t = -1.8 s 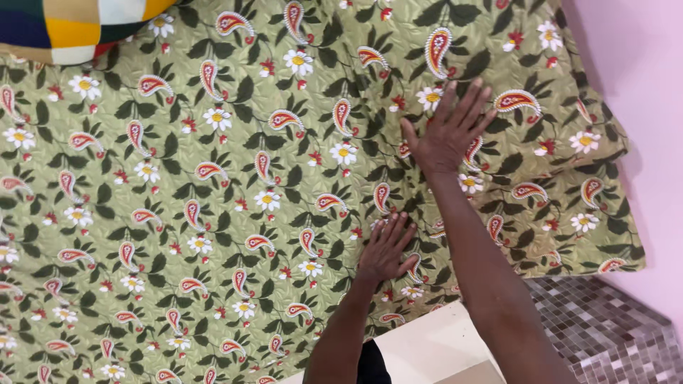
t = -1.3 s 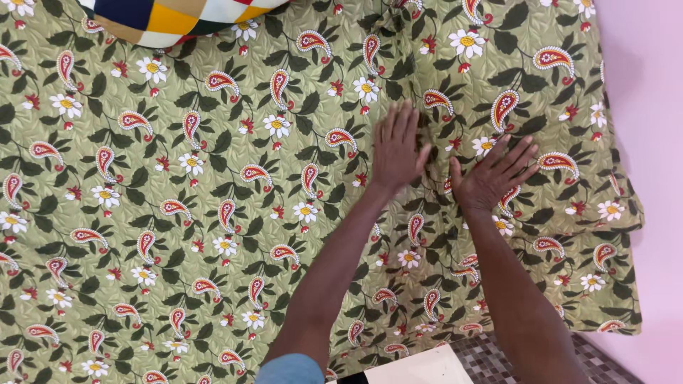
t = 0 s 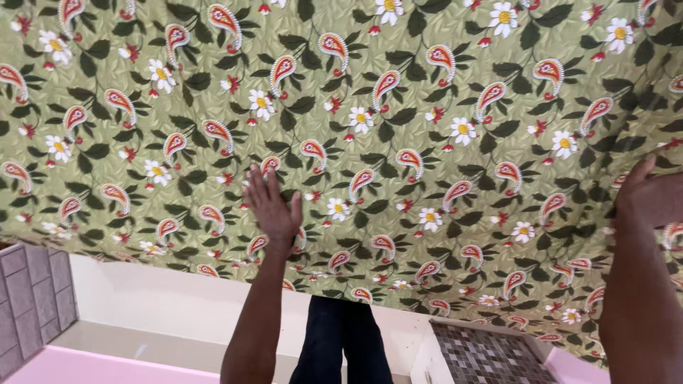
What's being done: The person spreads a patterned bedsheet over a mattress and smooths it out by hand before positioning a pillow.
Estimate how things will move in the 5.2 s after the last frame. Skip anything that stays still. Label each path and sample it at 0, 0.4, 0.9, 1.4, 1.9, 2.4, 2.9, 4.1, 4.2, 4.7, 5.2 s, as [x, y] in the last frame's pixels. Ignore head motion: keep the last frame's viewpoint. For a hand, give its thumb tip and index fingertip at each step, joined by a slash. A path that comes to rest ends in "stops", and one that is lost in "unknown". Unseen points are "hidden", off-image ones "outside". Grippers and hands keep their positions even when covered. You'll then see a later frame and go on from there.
green floral paisley bedsheet: [352, 133] [329, 140] [312, 138] [269, 129] [206, 95] [129, 82] [90, 72] [86, 25] stops
left hand: [297, 192]/[267, 168] [295, 196]/[267, 172] [301, 193]/[272, 169] [199, 189]/[180, 159] [24, 188]/outside [25, 186]/outside [41, 185]/[16, 198] [218, 359]/[206, 322] [208, 363]/[200, 330] [62, 362]/[63, 344] outside
right hand: [647, 162]/[681, 178] [401, 146]/[433, 126] [306, 306]/[298, 284] [322, 153]/[355, 146] [301, 148]/[347, 143] [7, 78]/[3, 32] outside [259, 369]/[268, 352] [276, 370]/[293, 357] [189, 371]/[213, 352] outside/[67, 368]

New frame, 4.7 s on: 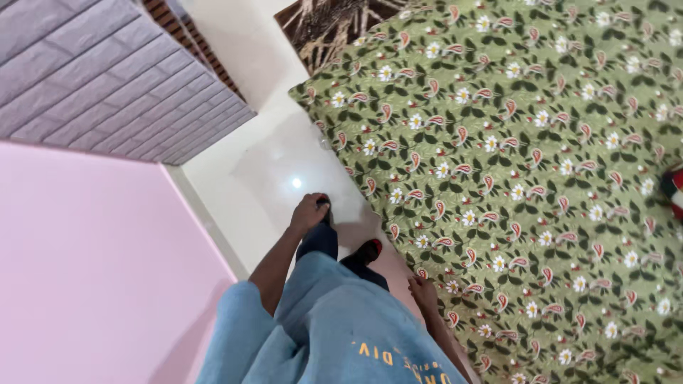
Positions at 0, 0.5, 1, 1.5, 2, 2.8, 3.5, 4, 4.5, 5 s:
left hand: [328, 206]/[323, 197] [220, 209]/[205, 207] outside outside [120, 80]/[82, 92] [200, 59]/[198, 71] outside outside outside outside
right hand: [406, 272]/[408, 274] [345, 211]/[353, 215] [231, 109]/[236, 103] [209, 27]/[212, 29] outside outside outside outside outside outside

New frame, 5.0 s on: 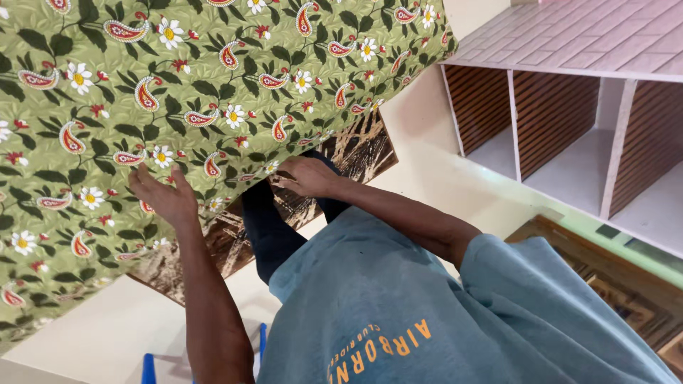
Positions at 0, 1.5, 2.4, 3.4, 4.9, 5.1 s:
green floral paisley bedsheet: [171, 107] [123, 41] [147, 80] [137, 62] [123, 133] [114, 134]
left hand: [176, 169]/[140, 166] [156, 113]/[106, 98] [156, 110]/[108, 95] [239, 143]/[207, 121] [191, 246]/[160, 223] [129, 206]/[87, 197]
right hand: [281, 185]/[278, 169] outside [254, 179]/[230, 165] [240, 129]/[242, 90] [111, 84]/[83, 38] [160, 175]/[128, 144]

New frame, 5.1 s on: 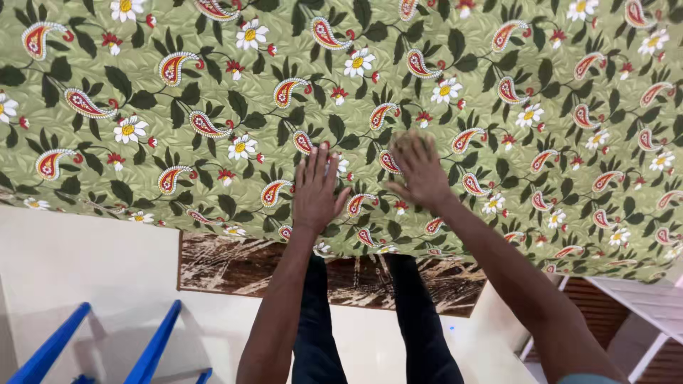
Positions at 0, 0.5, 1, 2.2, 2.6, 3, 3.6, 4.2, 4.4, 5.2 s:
green floral paisley bedsheet: [352, 117] [329, 108] [291, 71] [274, 58] [214, 53] [118, 40] [48, 6] outside outside outside
left hand: [349, 187]/[333, 152] [287, 225]/[270, 192] [236, 142]/[193, 116] [236, 141]/[192, 115] [217, 147]/[188, 113] [34, 152]/outside outside outside outside outside
right hand: [385, 184]/[393, 142] [374, 143]/[385, 106] [273, 266]/[256, 232] [256, 131]/[254, 95] [248, 133]/[250, 93] [154, 160]/[168, 127] [57, 59]/[63, 13] [57, 65]/[63, 17] [54, 63]/[60, 15] outside

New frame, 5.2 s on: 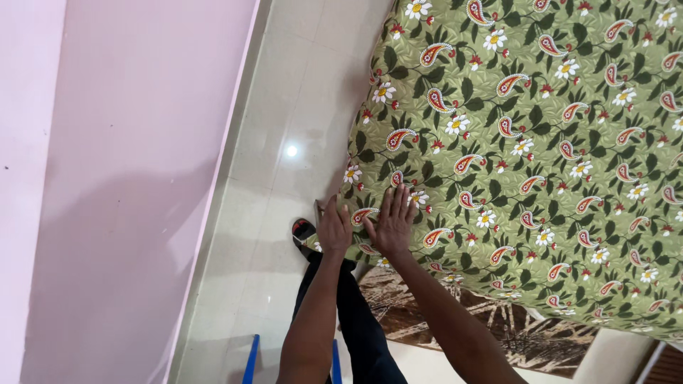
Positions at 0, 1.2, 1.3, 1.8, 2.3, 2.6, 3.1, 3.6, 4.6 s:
green floral paisley bedsheet: [528, 160] [566, 139] [555, 133] [540, 133] [571, 107] [515, 72] [560, 31] [548, 52] outside
left hand: [346, 206]/[333, 192] [457, 112]/[468, 77] [447, 131]/[462, 95] [358, 200]/[383, 189] [508, 44]/outside [473, 125]/[505, 106] [502, 27]/outside [500, 29]/outside outside
right hand: [363, 217]/[392, 190] [364, 219]/[397, 187] [364, 215]/[395, 184] [357, 221]/[387, 191] [355, 216]/[387, 188] [356, 211]/[386, 185] [464, 108]/[474, 118] [479, 160]/[495, 186] outside/[557, 16]

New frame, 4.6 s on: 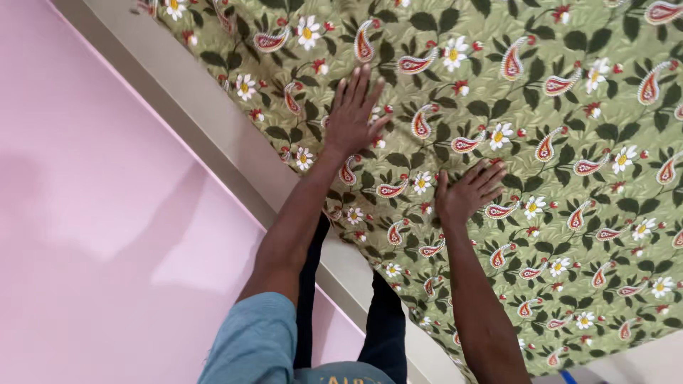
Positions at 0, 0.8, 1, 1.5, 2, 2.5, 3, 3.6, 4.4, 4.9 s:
green floral paisley bedsheet: [502, 149] [407, 33] [405, 30] outside outside outside outside outside outside outside
left hand: [386, 122]/[379, 83] outside [237, 45]/[199, 10] outside outside outside outside outside outside outside
right hand: [441, 172]/[486, 162] [383, 53]/[431, 43] [388, 70]/[432, 59] [385, 65]/[432, 53] [385, 63]/[432, 52] [381, 56]/[431, 45] outside outside outside outside

